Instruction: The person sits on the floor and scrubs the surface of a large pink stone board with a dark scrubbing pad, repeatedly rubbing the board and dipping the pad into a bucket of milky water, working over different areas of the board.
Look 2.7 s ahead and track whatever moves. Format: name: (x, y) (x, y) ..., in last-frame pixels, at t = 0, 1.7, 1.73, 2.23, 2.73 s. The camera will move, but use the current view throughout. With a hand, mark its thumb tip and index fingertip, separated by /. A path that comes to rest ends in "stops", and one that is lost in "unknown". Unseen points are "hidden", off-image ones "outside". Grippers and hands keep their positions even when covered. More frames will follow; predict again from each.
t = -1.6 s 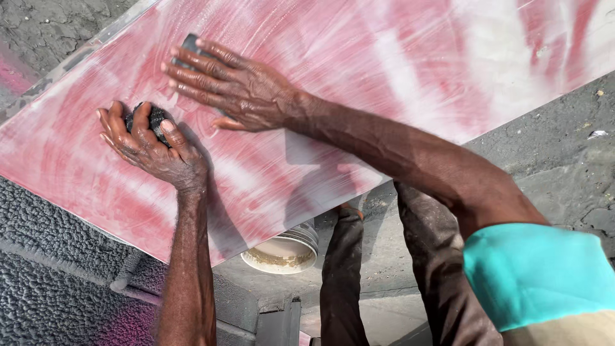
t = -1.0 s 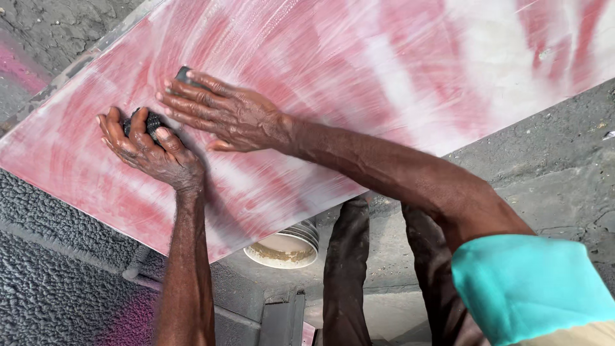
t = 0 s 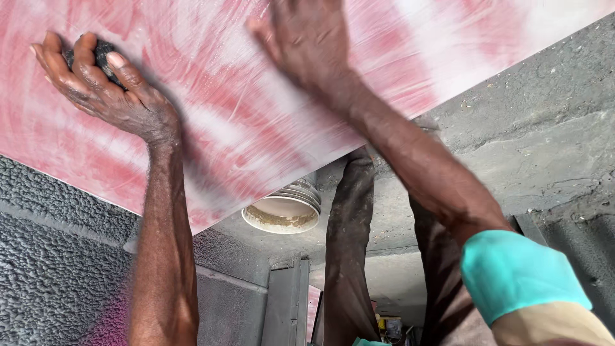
small gray sanding pad: hidden (380, 36) (328, 82) hidden hidden
dark striped scrubbing cloth: (96, 61) (73, 55) (103, 46) outside outside
left hand: (109, 63)/(93, 43) (93, 50)/(84, 54) (124, 41)/(110, 36) outside outside
right hand: (248, 67)/outside (327, 96)/(344, 51) (315, 116)/(323, 66) (380, 71)/(406, 32) (400, 59)/(429, 23)

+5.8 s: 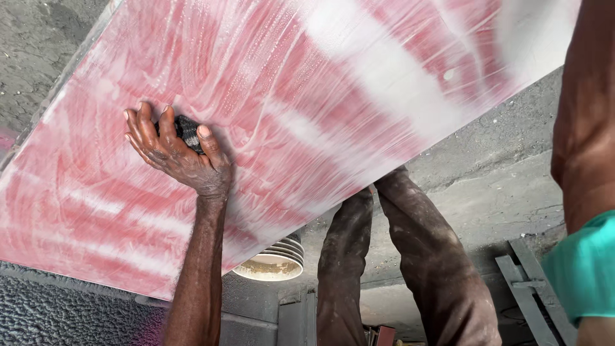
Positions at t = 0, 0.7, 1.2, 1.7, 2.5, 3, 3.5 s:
small gray sanding pad: hidden hidden hidden hidden (336, 139) (451, 35) hidden
dark striped scrubbing cloth: (183, 133) (174, 130) (168, 127) (159, 125) (310, 18) (284, 45) (299, 48)
left hand: (201, 126)/(169, 108) (191, 125)/(166, 105) (182, 122)/(159, 105) (175, 121)/(152, 104) (326, 10)/outside (304, 42)/(279, 20) (317, 44)/(288, 15)

